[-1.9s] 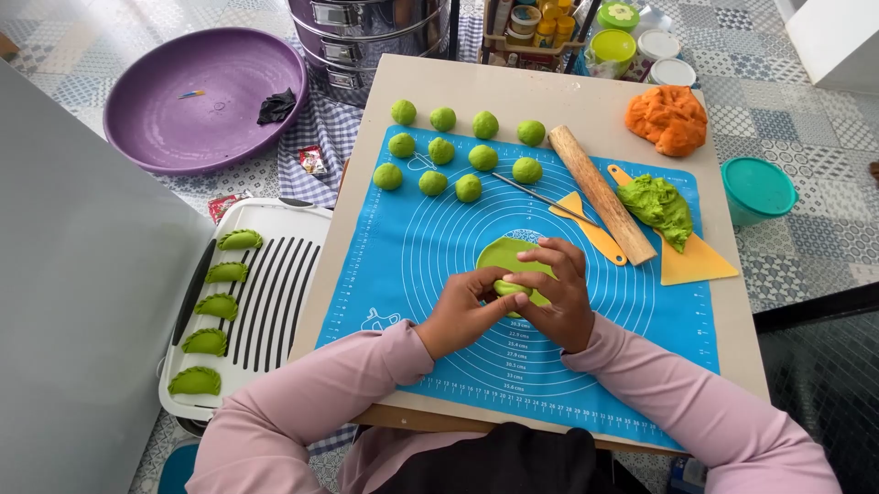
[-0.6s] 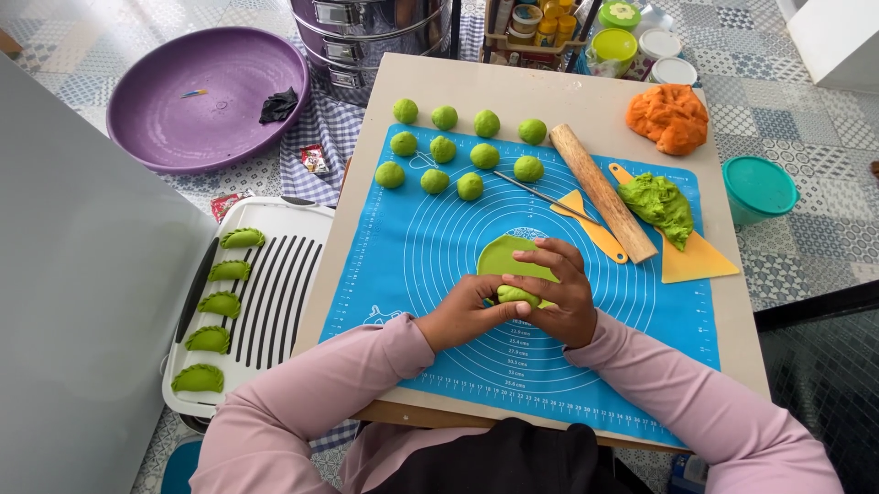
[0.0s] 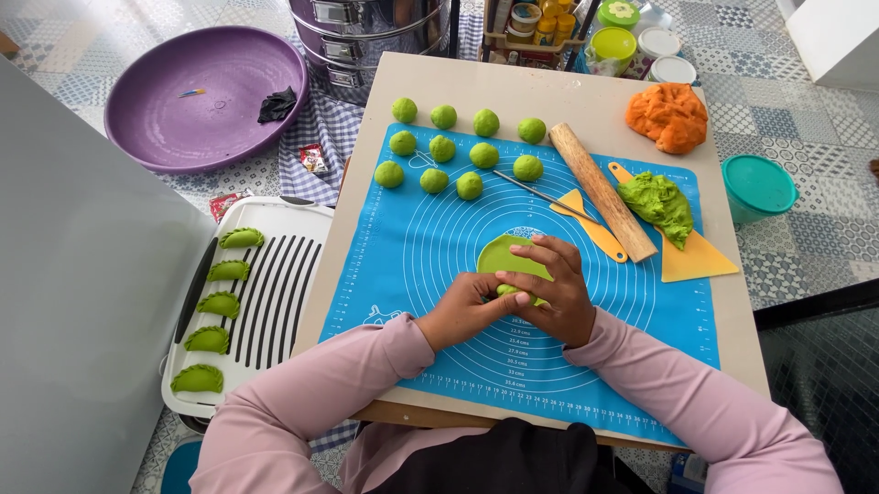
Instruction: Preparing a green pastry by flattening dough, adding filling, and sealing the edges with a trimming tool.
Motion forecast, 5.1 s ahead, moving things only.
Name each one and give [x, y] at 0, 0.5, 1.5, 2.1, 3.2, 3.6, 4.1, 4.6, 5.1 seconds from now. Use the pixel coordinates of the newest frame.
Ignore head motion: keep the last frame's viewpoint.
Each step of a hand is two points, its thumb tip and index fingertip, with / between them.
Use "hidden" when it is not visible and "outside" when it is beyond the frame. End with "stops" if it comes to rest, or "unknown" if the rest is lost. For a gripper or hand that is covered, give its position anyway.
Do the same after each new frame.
small lump of green filling: [512, 291] [505, 270] [514, 283] [511, 275] [517, 293] [477, 245] [487, 252] [485, 253] [498, 257]
left hand: [527, 294]/[521, 305] [516, 273]/[523, 270] [518, 282]/[526, 271] [519, 276]/[527, 271] [514, 289]/[530, 285] [495, 253]/[495, 238] [486, 247]/[506, 244] [486, 247]/[505, 246] [492, 250]/[511, 250]
right hand: [500, 300]/[501, 274] [496, 303]/[504, 258] [527, 292]/[507, 266] [520, 289]/[528, 280] [557, 279]/[532, 251] [684, 208]/[684, 196] [649, 210]/[651, 196] [670, 205]/[651, 197] [622, 205]/[633, 200]

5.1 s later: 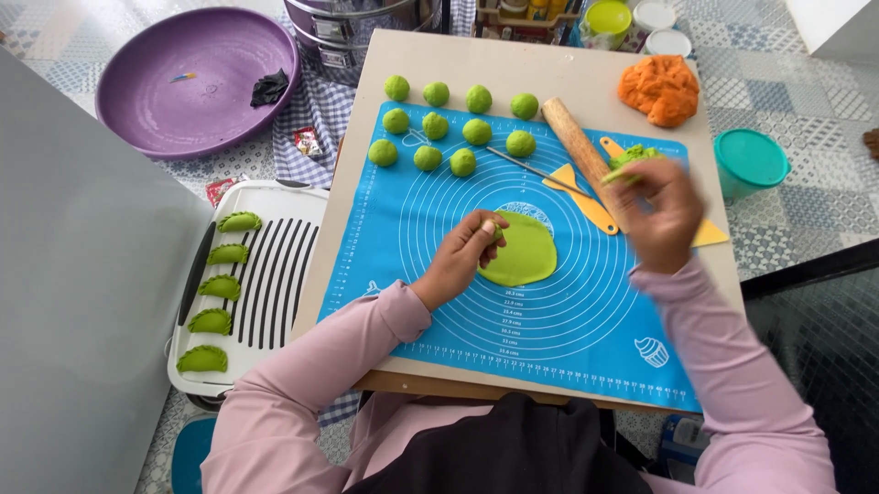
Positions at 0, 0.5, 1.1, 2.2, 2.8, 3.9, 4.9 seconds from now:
small lump of green filling: [492, 231] [527, 250] [505, 240] [520, 236] [524, 258] [515, 248] [525, 253]
left hand: [486, 224]/[505, 224] [526, 243]/[543, 248] [499, 222]/[517, 236] [513, 248]/[511, 206] [532, 255]/[541, 251] [511, 244]/[528, 234] [529, 254]/[541, 227]
right hand: [612, 176]/[622, 170] [528, 252]/[543, 257] [682, 142]/[685, 136] [510, 267]/[520, 206] [524, 274]/[516, 252] [509, 272]/[511, 223] [539, 250]/[512, 249]

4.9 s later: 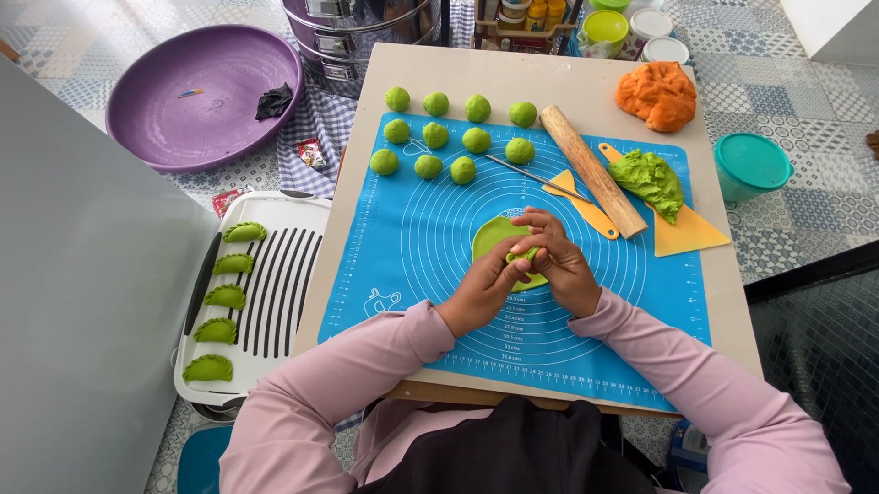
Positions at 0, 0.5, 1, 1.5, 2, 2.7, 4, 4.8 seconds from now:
small lump of green filling: [523, 258] [513, 255] [524, 266] [512, 259] [491, 247] [500, 250] [503, 243] [508, 248]
left hand: [527, 258]/[538, 232] [510, 247]/[528, 248] [534, 271]/[534, 263] [515, 248]/[535, 244] [522, 249]/[511, 245] [497, 230]/[523, 230] [506, 231]/[522, 238] [520, 235]/[534, 247]
right hand: [536, 254]/[510, 254] [521, 273]/[508, 229] [520, 272]/[501, 244] [543, 268]/[518, 239] [369, 432]/[346, 401] [502, 265]/[497, 225] [509, 269]/[513, 217] [504, 266]/[503, 224]

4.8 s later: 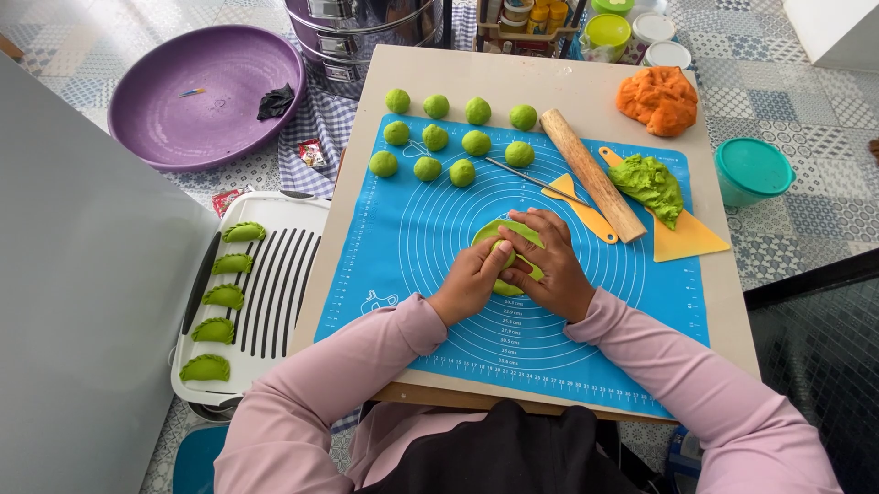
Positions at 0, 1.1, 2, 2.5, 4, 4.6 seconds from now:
small lump of green filling: [504, 252] [518, 267] [522, 268] [518, 265] [520, 265] [505, 256]
left hand: [516, 240]/[530, 252] [530, 271]/[531, 270] [539, 281]/[538, 264] [531, 270]/[529, 271] [525, 266]/[529, 267] [507, 247]/[517, 259]
right hand: [500, 271]/[500, 229] [501, 276]/[504, 249] [509, 272]/[510, 253] [508, 273]/[507, 250] [521, 274]/[519, 256] [601, 191]/[599, 186]

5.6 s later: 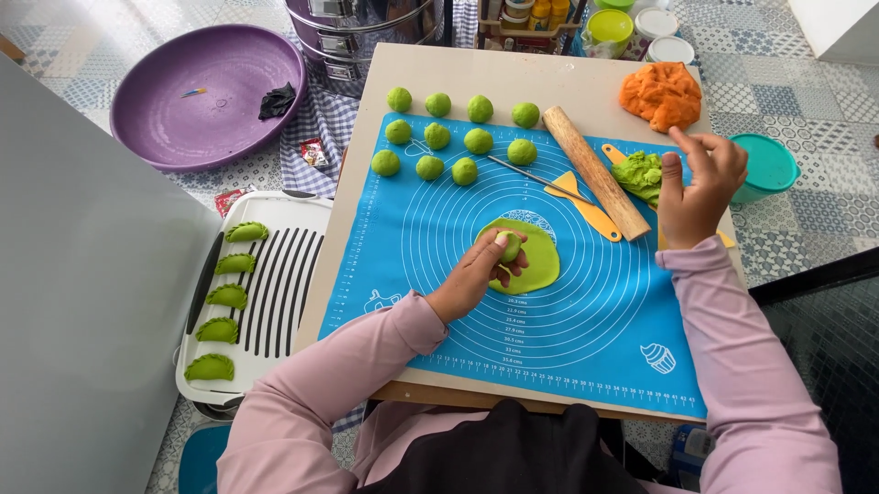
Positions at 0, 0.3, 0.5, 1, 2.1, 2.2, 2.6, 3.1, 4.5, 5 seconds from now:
small lump of green filling: [508, 247] [519, 258] [521, 260] [532, 273] [528, 256] [526, 256] [522, 266] [531, 271] stops
left hand: [502, 235]/[526, 240] [523, 250]/[539, 248] [523, 247]/[539, 257] [536, 270]/[540, 281] [532, 268]/[535, 268] [533, 268]/[534, 267] [534, 276]/[534, 274] [547, 290]/[540, 278] stops
right hand: [668, 153]/[672, 129] [510, 280]/[511, 233] [512, 285]/[511, 237] [517, 280]/[514, 259] [516, 272]/[523, 238] [517, 267]/[523, 239] [515, 274]/[513, 255] [518, 275]/[516, 257] [518, 281]/[524, 258] [514, 280]/[515, 259]

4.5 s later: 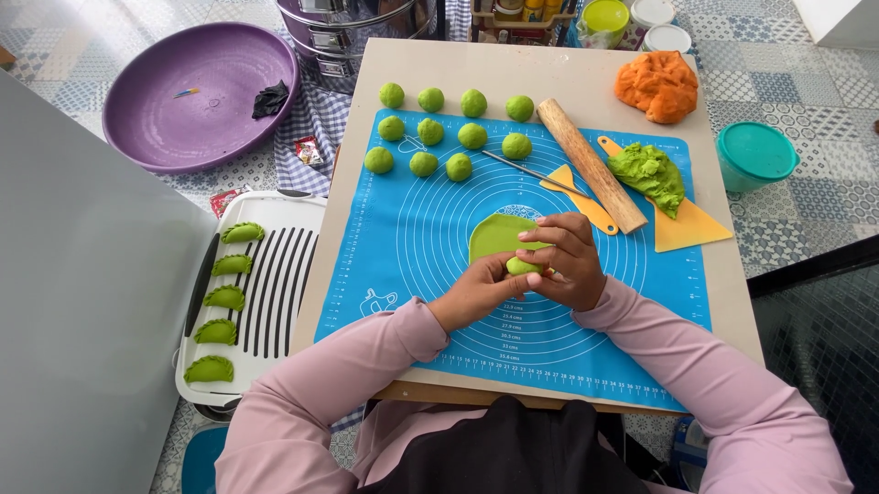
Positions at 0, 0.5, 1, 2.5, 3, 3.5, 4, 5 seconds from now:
small lump of green filling: [525, 266] [521, 268] [523, 272] [521, 258] [544, 218] [517, 249] stops
left hand: [541, 278]/[544, 273] [541, 284]/[538, 275] [529, 282]/[529, 274] [522, 254]/[530, 249] [498, 221]/[494, 196] [484, 235]/[481, 217] [485, 234]/[485, 218] [470, 223]/[475, 209]
right hand: [514, 277]/[519, 254] [509, 276]/[510, 255] [508, 278]/[505, 257] [504, 272]/[511, 236] [535, 229]/[548, 207] [508, 254]/[514, 238] [512, 256]/[509, 240] [533, 245]/[519, 226]

